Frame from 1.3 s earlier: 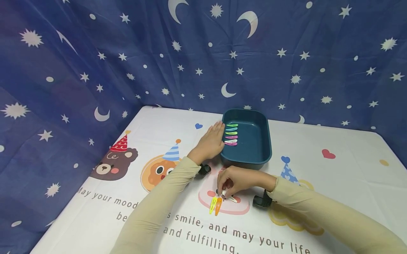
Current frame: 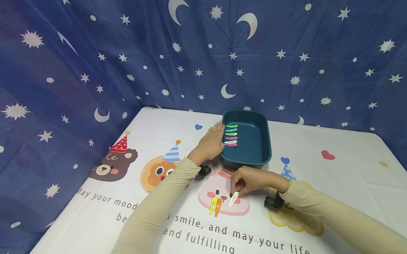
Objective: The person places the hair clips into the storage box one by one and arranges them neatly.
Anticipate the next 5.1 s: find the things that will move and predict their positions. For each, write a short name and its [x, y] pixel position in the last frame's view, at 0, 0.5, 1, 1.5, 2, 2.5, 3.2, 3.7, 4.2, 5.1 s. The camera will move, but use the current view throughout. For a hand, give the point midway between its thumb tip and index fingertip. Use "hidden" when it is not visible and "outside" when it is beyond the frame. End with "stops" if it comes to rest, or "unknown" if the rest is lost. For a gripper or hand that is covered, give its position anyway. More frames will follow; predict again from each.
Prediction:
white hair clip: [233, 199] [238, 197] [242, 196] [247, 192] [252, 166] [246, 140] [234, 140] [231, 144] [230, 147] [230, 148]
right hand: [234, 197] [239, 195] [245, 194] [250, 191] [257, 167] [252, 141] [239, 139] [236, 143] stops

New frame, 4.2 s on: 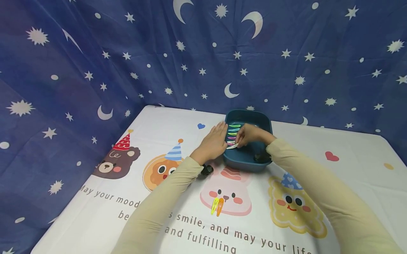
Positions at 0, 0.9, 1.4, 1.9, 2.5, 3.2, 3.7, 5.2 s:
orange hair clip: [220, 206] [220, 206] [220, 206] [220, 206] [220, 206] [220, 206] [220, 206] [238, 194]
right hand: [237, 146] [239, 143] [239, 142] [234, 162] [225, 192] [221, 202] [222, 204] [239, 193]

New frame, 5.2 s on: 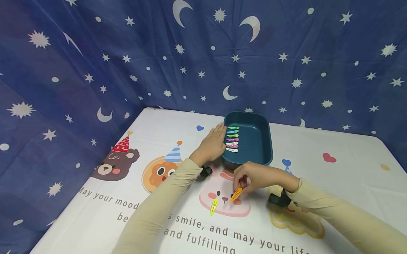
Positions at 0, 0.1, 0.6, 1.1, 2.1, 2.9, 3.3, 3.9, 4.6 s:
orange hair clip: [237, 195] [238, 191] [245, 161] [240, 145] [232, 151] stops
right hand: [237, 194] [239, 190] [248, 161] [243, 145] [235, 149] [236, 152] [237, 150] [234, 154] [223, 184]

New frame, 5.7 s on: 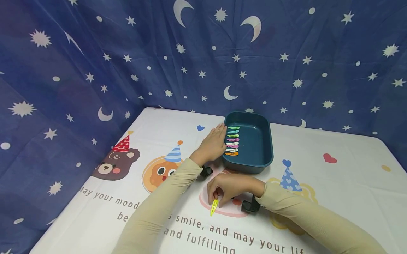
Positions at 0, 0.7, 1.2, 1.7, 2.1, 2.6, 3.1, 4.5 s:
yellow hair clip: [214, 207] [215, 207] [216, 205] [217, 205] [218, 208] [219, 207] [226, 204] [237, 144]
right hand: [215, 207] [215, 205] [219, 202] [222, 205] [223, 208] [221, 206] [227, 200] [242, 144]

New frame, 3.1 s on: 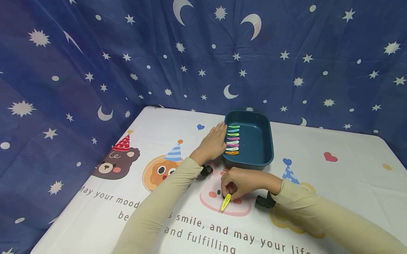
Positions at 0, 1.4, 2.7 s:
yellow hair clip: [226, 202] [237, 143] [232, 156]
right hand: [228, 199] [242, 143] [235, 154]

